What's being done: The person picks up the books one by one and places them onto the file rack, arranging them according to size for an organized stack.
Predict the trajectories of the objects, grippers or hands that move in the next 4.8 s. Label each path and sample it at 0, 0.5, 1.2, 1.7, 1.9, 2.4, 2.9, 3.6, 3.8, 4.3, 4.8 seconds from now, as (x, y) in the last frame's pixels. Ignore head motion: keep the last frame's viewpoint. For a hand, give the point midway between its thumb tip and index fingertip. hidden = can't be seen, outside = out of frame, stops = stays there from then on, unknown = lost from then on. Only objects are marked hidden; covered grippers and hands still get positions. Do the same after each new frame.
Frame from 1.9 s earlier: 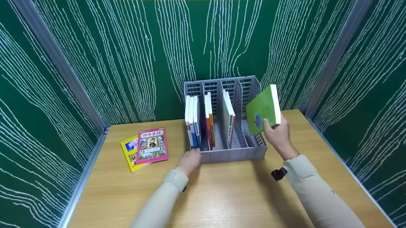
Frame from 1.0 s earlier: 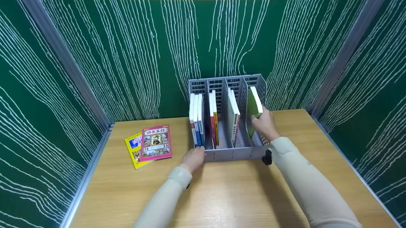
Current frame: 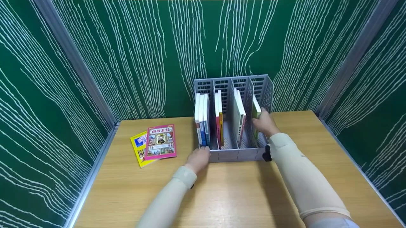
pink book: (160, 142) (160, 142) (160, 142) (160, 142) (160, 142) (160, 142) (160, 142) (162, 142) (161, 143) (161, 142) (159, 132)
left hand: (217, 152) (217, 152) (214, 151) (206, 154) (197, 152) (169, 145) (163, 151) (163, 151) (163, 152) (160, 150) (159, 138)
right hand: (264, 113) (263, 115) (270, 106) (270, 115) (268, 122) (263, 138) (260, 149) stops

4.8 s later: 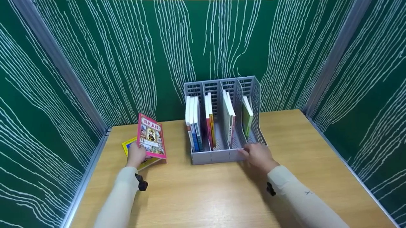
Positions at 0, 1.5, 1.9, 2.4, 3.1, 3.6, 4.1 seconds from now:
pink book: (151, 136) (189, 112) (215, 125) (230, 124) (265, 113) (282, 111) (272, 113)
left hand: (151, 142) (183, 132) (206, 139) (216, 140) (211, 148) (209, 151) (207, 153)
right hand: (249, 150) (232, 129) (230, 124) (249, 122) (283, 115) (292, 115) (282, 115)

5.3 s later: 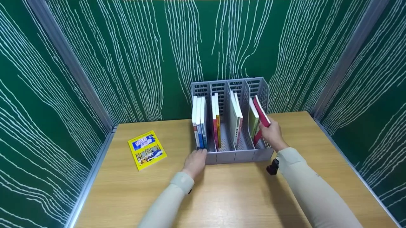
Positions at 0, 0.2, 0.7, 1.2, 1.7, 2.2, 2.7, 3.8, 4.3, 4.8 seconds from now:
pink book: (261, 118) (259, 118) (257, 117) (258, 118) (262, 116) (269, 122) stops
yellow book: (147, 150) (147, 150) (147, 150) (147, 150) (147, 150) (147, 150) (147, 150) (148, 149) (148, 146) (148, 140)
left hand: (212, 154) (212, 154) (212, 154) (213, 154) (209, 154) (174, 150) (152, 159) (154, 160) (152, 156) (151, 143)
right hand: (269, 120) (266, 122) (262, 120) (264, 121) (271, 123) (264, 142) (257, 148) stops

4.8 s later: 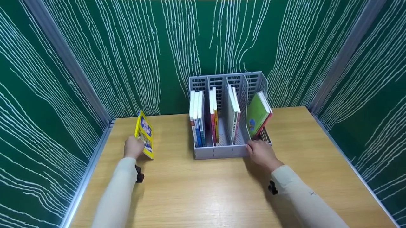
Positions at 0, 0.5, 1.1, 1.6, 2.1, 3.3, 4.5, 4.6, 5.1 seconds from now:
yellow book: (145, 134) (144, 112) (155, 94) (187, 96) (213, 111) (259, 101) (263, 108) (262, 109) (258, 111)
left hand: (148, 137) (147, 122) (155, 110) (177, 112) (202, 124) (207, 130) (213, 149) stops
right hand: (254, 146) (255, 141) (256, 121) (248, 117) (236, 120) (274, 105) (272, 113) (271, 113) (267, 113)

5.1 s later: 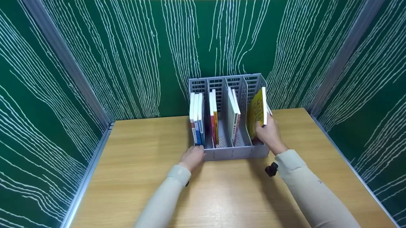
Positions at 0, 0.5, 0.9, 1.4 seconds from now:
right hand: (267, 114) (261, 118) stops

